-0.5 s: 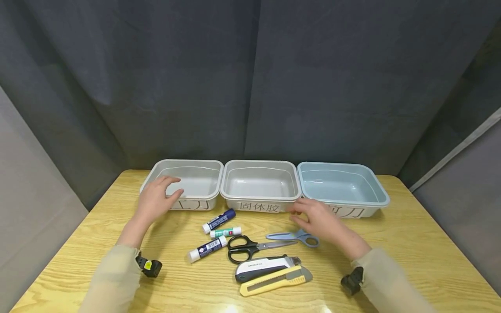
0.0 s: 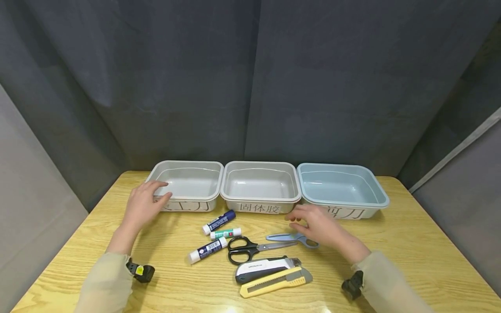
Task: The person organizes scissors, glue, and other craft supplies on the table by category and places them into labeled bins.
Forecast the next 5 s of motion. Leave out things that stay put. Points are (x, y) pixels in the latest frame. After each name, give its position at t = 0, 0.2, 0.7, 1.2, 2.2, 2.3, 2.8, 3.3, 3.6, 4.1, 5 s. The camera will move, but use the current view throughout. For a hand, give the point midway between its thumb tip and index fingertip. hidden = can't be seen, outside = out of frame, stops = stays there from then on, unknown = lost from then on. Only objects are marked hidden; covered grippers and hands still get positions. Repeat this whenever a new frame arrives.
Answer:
light blue scissors: (294, 237) (294, 237) (294, 237) (284, 238) (281, 238) (280, 238) (280, 236) (283, 230) (284, 229) (279, 224) (269, 220)
left hand: (179, 188) (176, 188) (170, 190) (165, 190) (161, 190) stops
right hand: (294, 221) (293, 225) (292, 231) (290, 233) (287, 235) (287, 235) (286, 234) (286, 229) (285, 227) (279, 219) (267, 207)

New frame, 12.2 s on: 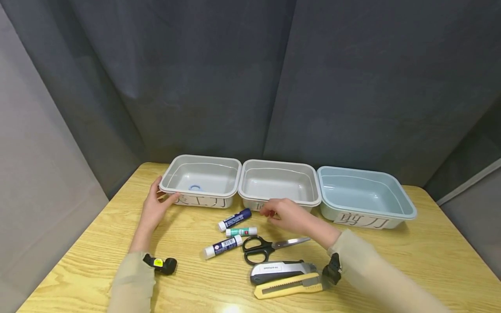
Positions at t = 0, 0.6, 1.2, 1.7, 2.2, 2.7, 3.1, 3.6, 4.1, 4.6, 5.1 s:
black-handled scissors: (271, 247) (271, 247) (271, 247) (271, 247) (273, 244) (279, 243) (279, 241) (274, 234) (267, 223) (266, 224) (264, 227)
right hand: (271, 215) (289, 231) (300, 241) (300, 241) (303, 238) (310, 236) (310, 233) (306, 227) (299, 219) (293, 216) (288, 217)

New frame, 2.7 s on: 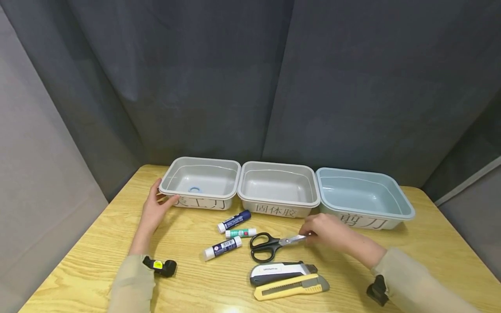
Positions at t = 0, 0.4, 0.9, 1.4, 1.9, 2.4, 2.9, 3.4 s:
black-handled scissors: (278, 243) (278, 241) (274, 235) (266, 224) (265, 225) (263, 228) (263, 224) (255, 207)
large navy glue stick with white ends: (223, 249) (223, 249) (223, 249) (223, 249) (223, 249) (223, 249) (223, 255) (225, 259)
right hand: (309, 237) (309, 233) (305, 228) (298, 220) (293, 217) (287, 218) (285, 215) (278, 200)

